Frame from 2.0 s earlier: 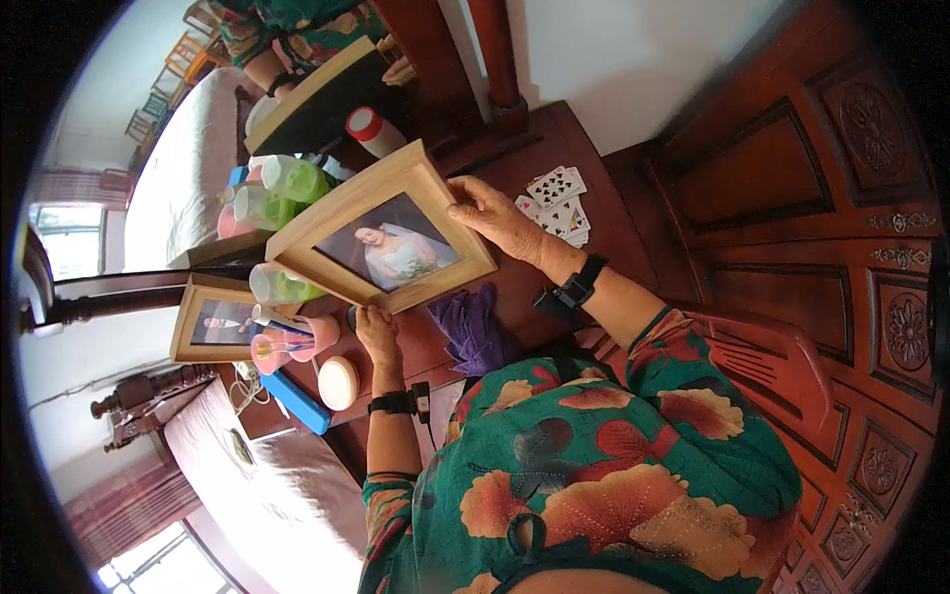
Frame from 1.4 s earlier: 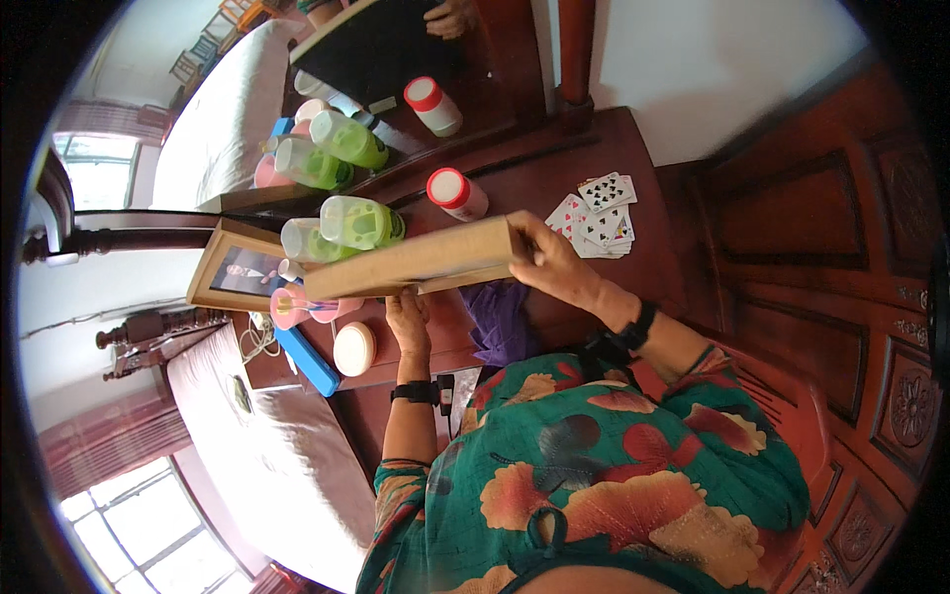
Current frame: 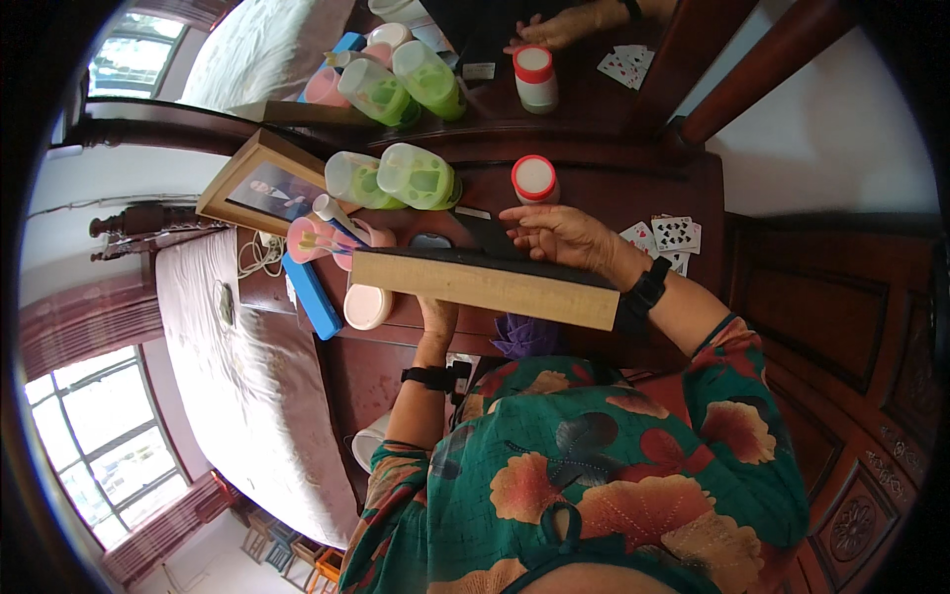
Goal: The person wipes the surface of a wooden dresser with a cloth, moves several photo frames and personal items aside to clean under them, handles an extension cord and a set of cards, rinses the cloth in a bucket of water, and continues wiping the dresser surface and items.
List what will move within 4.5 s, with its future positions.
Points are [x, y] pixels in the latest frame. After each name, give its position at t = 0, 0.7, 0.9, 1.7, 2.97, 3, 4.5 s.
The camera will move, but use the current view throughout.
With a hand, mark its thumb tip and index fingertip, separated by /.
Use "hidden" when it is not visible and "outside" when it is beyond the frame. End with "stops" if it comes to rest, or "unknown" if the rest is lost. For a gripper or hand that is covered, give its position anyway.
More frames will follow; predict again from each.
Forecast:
wooden photo frame with bride portrait: [484, 285] [483, 243] [488, 240] [498, 242] stops
bunch of playing cards: [663, 242] [663, 242] [663, 242] [638, 251] [639, 256] [640, 257] [668, 268]
left hand: [451, 275]/[444, 260] [440, 265]/[443, 257] [434, 267]/[439, 259] [442, 296]/[446, 286] [610, 252]/[603, 239] [611, 249]/[603, 237] [621, 279]/[622, 274]
right hand: [523, 216]/[506, 215] [533, 208]/[514, 212] [538, 216]/[521, 219] [648, 274]/[660, 223] [671, 267]/[689, 265] [664, 268]/[684, 265] [676, 261]/[674, 252]

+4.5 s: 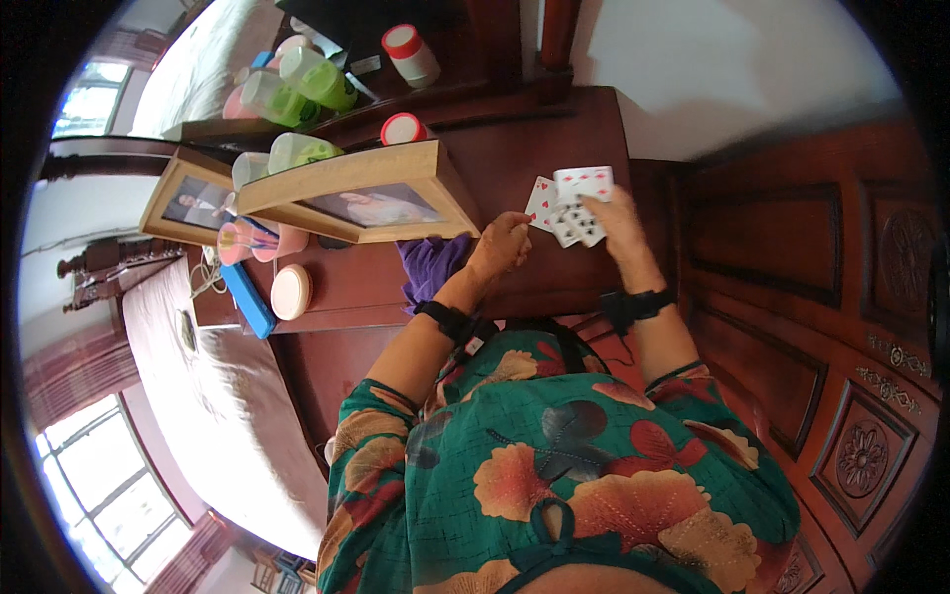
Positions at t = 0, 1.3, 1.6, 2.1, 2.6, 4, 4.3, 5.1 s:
bunch of playing cards: [572, 205] [580, 236] [520, 289] [332, 372] [281, 415] [255, 304] [260, 316] [255, 370]
small pile of playing cards: hidden [238, 297] [238, 297] [238, 297] [238, 297] [256, 317] hidden hidden
left hand: [523, 225]/[528, 222] [537, 249]/[549, 247] [496, 275]/[515, 281] [343, 374]/[363, 378] [295, 410]/[305, 408] [263, 315]/[267, 325] [267, 321]/[271, 328] [267, 374]/[270, 377]
right hand: [581, 198]/[579, 190] [594, 223]/[576, 198] [526, 273]/[508, 243] [338, 353]/[331, 338] [287, 408]/[285, 404] [268, 295]/[263, 271] [275, 312]/[270, 290] [266, 364]/[262, 345]

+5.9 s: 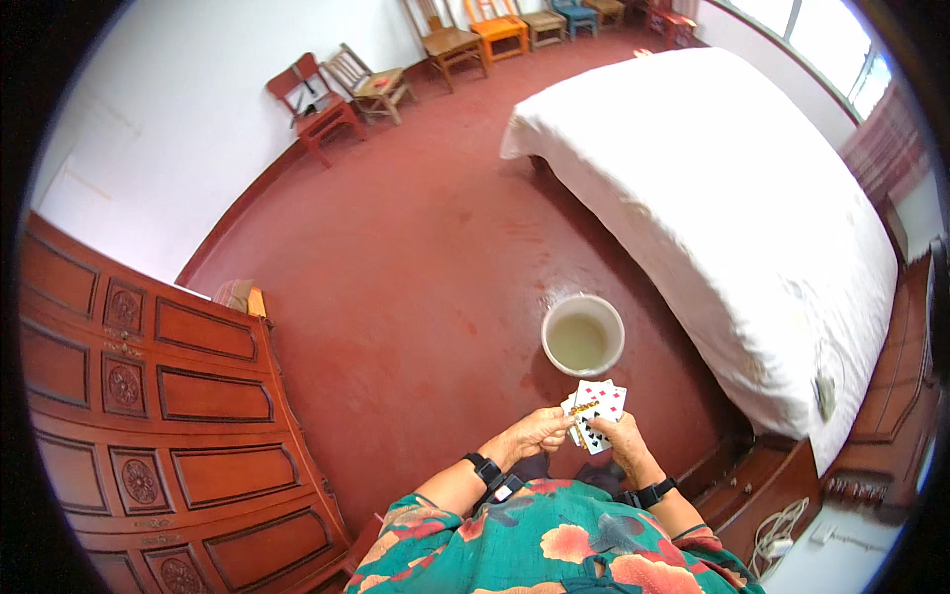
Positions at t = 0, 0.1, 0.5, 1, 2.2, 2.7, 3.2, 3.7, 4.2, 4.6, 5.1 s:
bunch of playing cards: [594, 413] [572, 388] [477, 327] [412, 224] [456, 44] [497, 6] outside outside outside stops
left hand: [572, 416]/[574, 421] [541, 388]/[550, 391] [464, 296]/[475, 294] [404, 222]/[412, 219] [456, 49]/[461, 50] [496, 13]/[501, 15] outside/[546, 0] outside outside stops
right hand: [592, 422]/[589, 413] [572, 400]/[568, 391] [490, 345]/[482, 340] [410, 232]/[404, 240] [452, 51]/[451, 57] [497, 8]/[497, 11] outside outside outside/[631, 1] stops

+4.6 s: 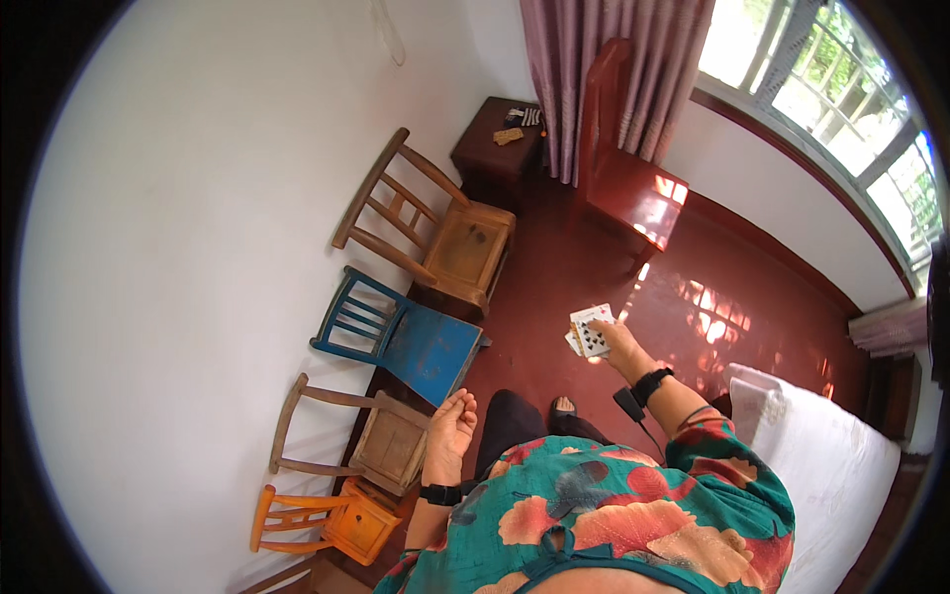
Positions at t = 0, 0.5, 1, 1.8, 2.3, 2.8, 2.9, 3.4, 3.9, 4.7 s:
bunch of playing cards: [591, 331] [536, 222] [506, 127] [502, 145] [504, 138] [504, 138] hidden hidden hidden hidden
left hand: [460, 399]/[462, 392] [449, 292]/[452, 287] [452, 304]/[453, 300] [485, 272]/[484, 271] [488, 290]/[488, 290] [489, 422]/[484, 415] [502, 468]/[497, 463] [539, 567]/[533, 569] outside outside
right hand: [589, 326]/[584, 320] [536, 220]/[537, 218] [507, 141]/[510, 139] [505, 154]/[507, 144] [496, 174]/[491, 169] [503, 294]/[506, 294] [508, 303]/[513, 302] [457, 365]/[456, 361] outside outside

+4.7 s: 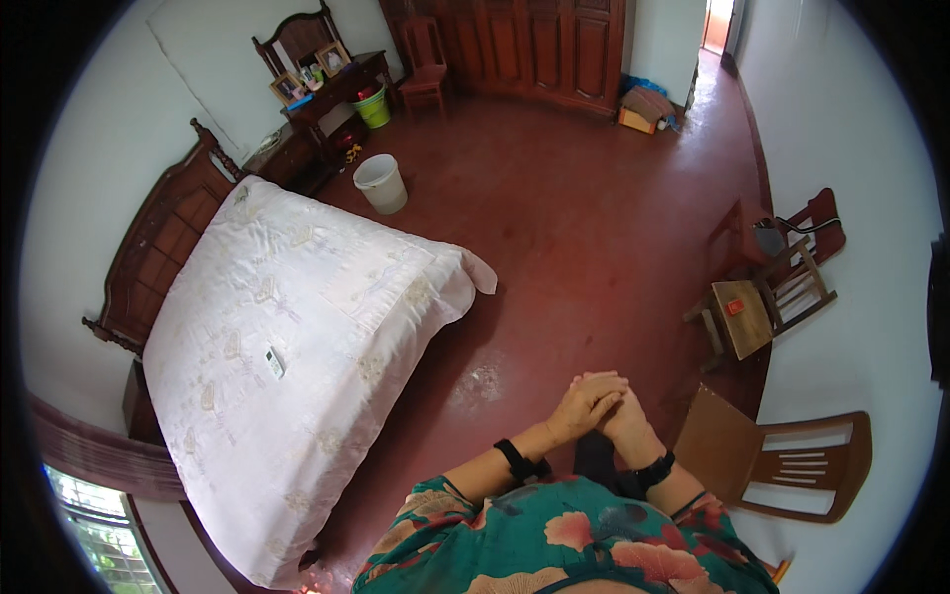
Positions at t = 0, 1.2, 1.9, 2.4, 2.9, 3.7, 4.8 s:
purple cloth: hidden hidden [355, 59] [355, 59] [355, 59] [355, 59] [339, 80]
left hand: [615, 393]/[623, 381] [469, 126]/[478, 130] [424, 131]/[429, 133] [403, 104]/[399, 108] [378, 104]/[379, 108] [362, 96]/[364, 98] [385, 102]/[387, 106]
right hand: [605, 369]/[595, 368] [515, 131]/[502, 139] [466, 103]/[460, 107] [433, 81]/[430, 87] [416, 75]/[413, 80] [385, 68]/[386, 71] [350, 86]/[343, 85]

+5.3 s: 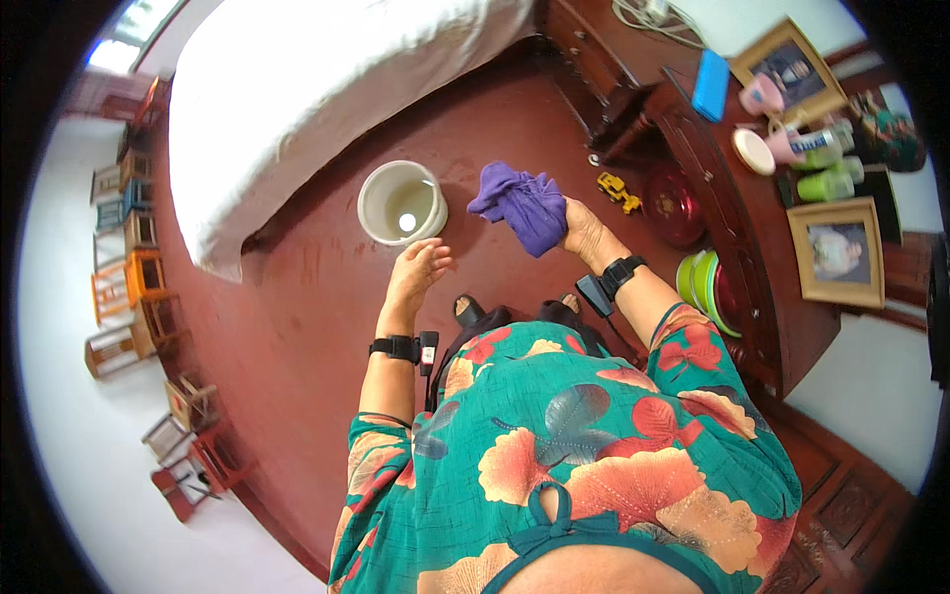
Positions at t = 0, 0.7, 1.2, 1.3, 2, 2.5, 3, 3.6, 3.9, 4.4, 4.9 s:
purple cloth: [521, 205] [407, 215] [401, 212] [416, 205] [400, 213] [390, 212] [417, 219] [411, 214] [394, 213] [404, 225] [426, 213]
left hand: [431, 247]/[439, 243] [406, 239]/[407, 242] [404, 234]/[405, 238] [408, 233]/[410, 238] [399, 231]/[408, 239] [397, 226]/[404, 223] [396, 223]/[394, 234] [402, 227]/[411, 237] [398, 222]/[414, 219] [404, 229]/[413, 226] [395, 219]/[396, 233]
right hand: [540, 189]/[518, 194] [407, 204]/[402, 216] [429, 215]/[436, 211] [432, 217]/[436, 206] [418, 226]/[411, 220] [390, 223]/[394, 223] [434, 214]/[439, 209] [422, 215]/[423, 206] [397, 223]/[400, 222] [410, 215]/[416, 215] [427, 226]/[424, 211]

